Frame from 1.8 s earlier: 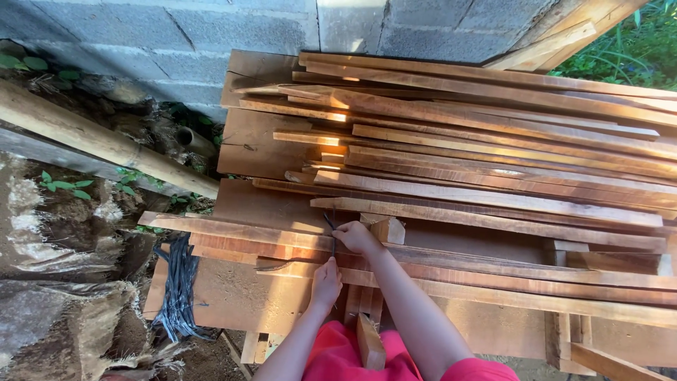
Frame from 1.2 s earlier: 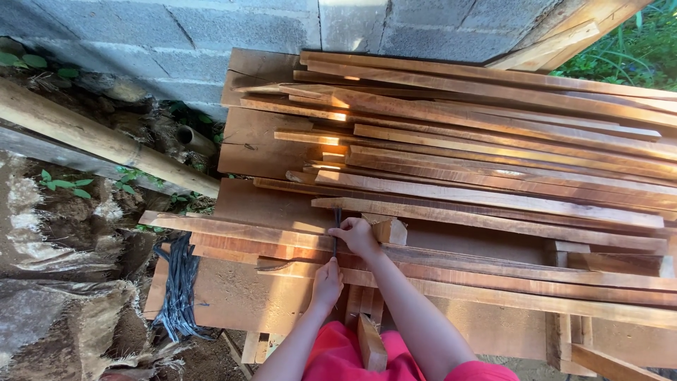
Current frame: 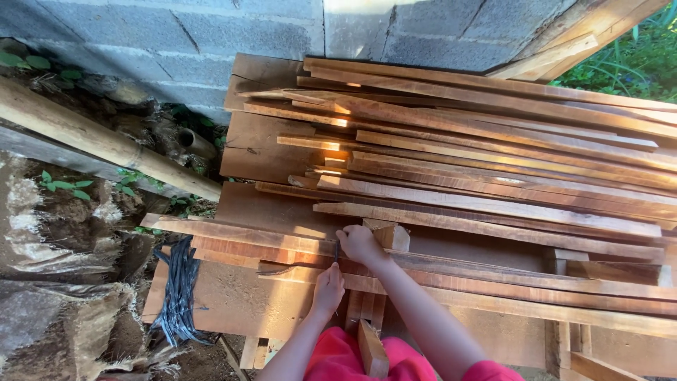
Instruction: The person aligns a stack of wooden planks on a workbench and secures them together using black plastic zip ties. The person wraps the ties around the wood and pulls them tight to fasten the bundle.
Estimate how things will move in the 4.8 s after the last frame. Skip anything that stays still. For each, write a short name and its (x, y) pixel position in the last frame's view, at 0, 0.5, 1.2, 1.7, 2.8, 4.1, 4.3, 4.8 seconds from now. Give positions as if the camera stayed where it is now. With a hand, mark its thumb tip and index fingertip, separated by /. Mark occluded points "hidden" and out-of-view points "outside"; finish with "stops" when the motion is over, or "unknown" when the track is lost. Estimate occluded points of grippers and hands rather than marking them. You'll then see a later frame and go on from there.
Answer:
black plastic tie strip: (337, 251) (337, 245) (335, 248) (337, 233) (333, 231) (336, 241) stops
left hand: (338, 263)/(336, 282) (338, 259)/(338, 278) (322, 216)/(316, 233) (331, 243)/(335, 236) (329, 236)/(328, 234) (339, 224)/(325, 223) (335, 223)/(322, 221) (340, 215)/(333, 218)
right hand: (339, 232)/(345, 244) (336, 214)/(333, 228) (338, 239)/(332, 239) (334, 227)/(333, 239) (336, 235)/(330, 230) (341, 239)/(347, 248) (343, 249)/(348, 259) (333, 228)/(338, 230)

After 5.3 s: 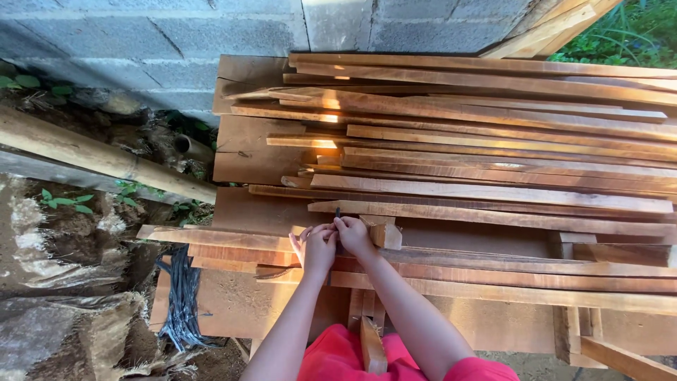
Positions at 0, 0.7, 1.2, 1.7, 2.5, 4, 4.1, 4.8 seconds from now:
black plastic tie strip: (336, 229) (335, 226) (336, 227) (323, 244) stops
left hand: (339, 234)/(338, 233) (339, 232)/(337, 235) (339, 236)/(340, 234) (339, 272)/(322, 248) (328, 276)/(321, 262) (176, 301)/(176, 297) (174, 301)/(175, 298) (181, 305)/(177, 301)
right hand: (335, 219)/(331, 228) (334, 212)/(330, 221) (339, 210)/(333, 220) (346, 275)/(350, 242) (347, 258)/(346, 244) (167, 294)/(174, 294) (169, 293)/(177, 292) (182, 284)/(183, 288)

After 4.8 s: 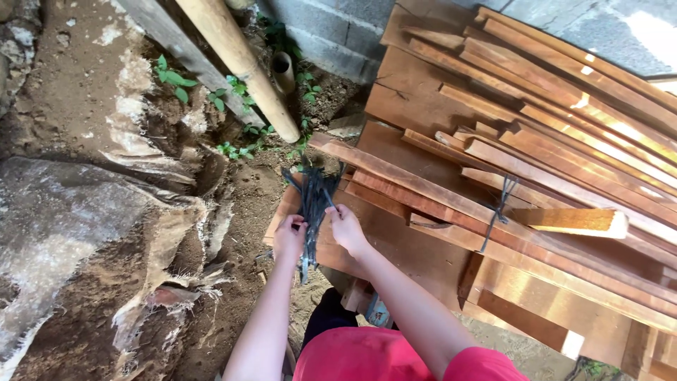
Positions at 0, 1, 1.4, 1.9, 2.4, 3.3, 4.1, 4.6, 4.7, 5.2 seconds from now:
black plastic tie strip: (329, 201) (618, 293) (648, 331) (629, 331) (545, 329) (543, 362) (571, 354) (586, 319) (600, 297) (626, 288)
left hand: (306, 227)/(304, 222) (580, 292)/(566, 276) (656, 296)/(647, 301) (631, 336)/(626, 337) outside (606, 289)/(572, 287) (611, 304)/(580, 298) (613, 287)/(615, 271) (626, 287)/(628, 270) (609, 280)/(595, 254)
right hand: (333, 209)/(327, 213) (622, 310)/(608, 296) (659, 368)/(648, 363) (644, 342)/(630, 329) (546, 360)/(531, 352) (556, 325)/(542, 317) (576, 326)/(564, 315) (566, 339)/(556, 332) (570, 347)/(556, 343) (651, 339)/(638, 335)

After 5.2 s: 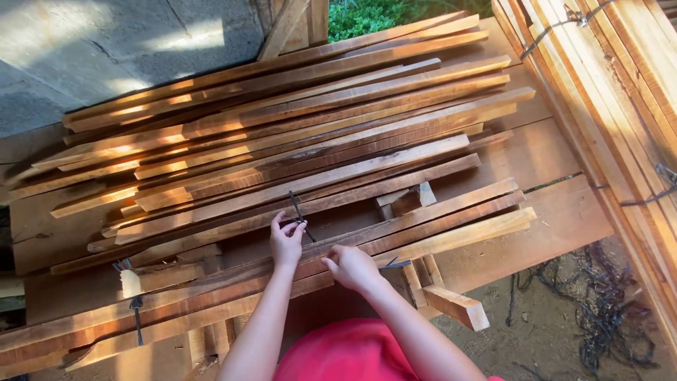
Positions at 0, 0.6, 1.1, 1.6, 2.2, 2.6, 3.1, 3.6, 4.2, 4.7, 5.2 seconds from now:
black plastic tie strip: (306, 228) (318, 228) (320, 228) (322, 212) (316, 217) (334, 238) (328, 236) (341, 227) (353, 215) stops
left hand: (305, 225)/(284, 213) (298, 215)/(291, 201) (315, 233)/(318, 232) (319, 219)/(321, 234) (315, 204)/(323, 217) (332, 219)/(338, 232) (324, 209)/(332, 224) (343, 202)/(350, 211) (354, 208)/(357, 221) (348, 236)/(352, 229) (348, 230)/(349, 228)
right hand: (326, 262)/(330, 261) (316, 232)/(317, 229) (315, 225)/(315, 223) (367, 292)/(374, 288) (358, 277)/(361, 290) (337, 226)/(336, 240) (333, 259)/(334, 257) (361, 283)/(359, 276) (351, 232)/(353, 231) (349, 226)/(349, 228) (351, 225)/(348, 226)

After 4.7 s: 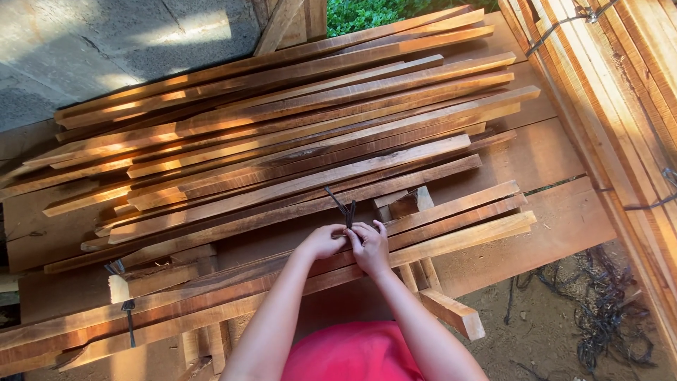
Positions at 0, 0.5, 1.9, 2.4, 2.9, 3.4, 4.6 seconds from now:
black plastic tie strip: (347, 224) (348, 224) (351, 236) (357, 236) (366, 288) (365, 249) (342, 232)
left hand: (345, 240)/(350, 232) (345, 234)/(346, 232) (340, 241)/(344, 234) (338, 232)/(341, 231) stops
right hand: (346, 231)/(346, 233) (348, 230)/(345, 231) (354, 224)/(352, 231) (379, 227)/(367, 233) (390, 342)/(390, 347) (366, 223)/(360, 238) (355, 241)/(355, 240)

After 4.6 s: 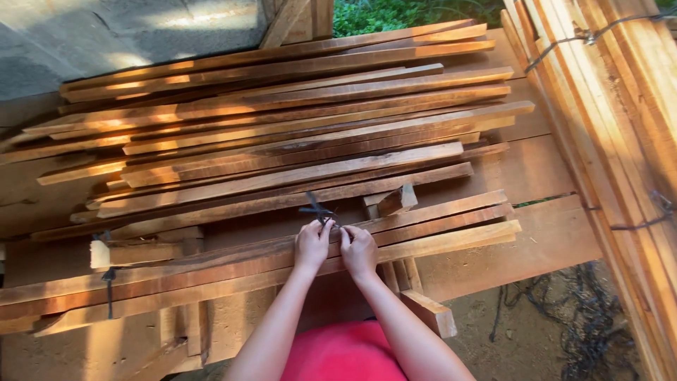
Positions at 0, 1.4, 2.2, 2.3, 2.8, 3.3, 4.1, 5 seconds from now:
left hand: (329, 221)/(335, 227) (332, 205)/(326, 224) (329, 208)/(331, 221) (332, 219)/(336, 216) stops
right hand: (342, 232)/(343, 231) (334, 212)/(334, 221) (334, 222)/(334, 226) (337, 221)/(337, 225) (341, 216)/(340, 226) (337, 230)/(341, 227) (340, 225)/(338, 225) (328, 239)/(333, 241)

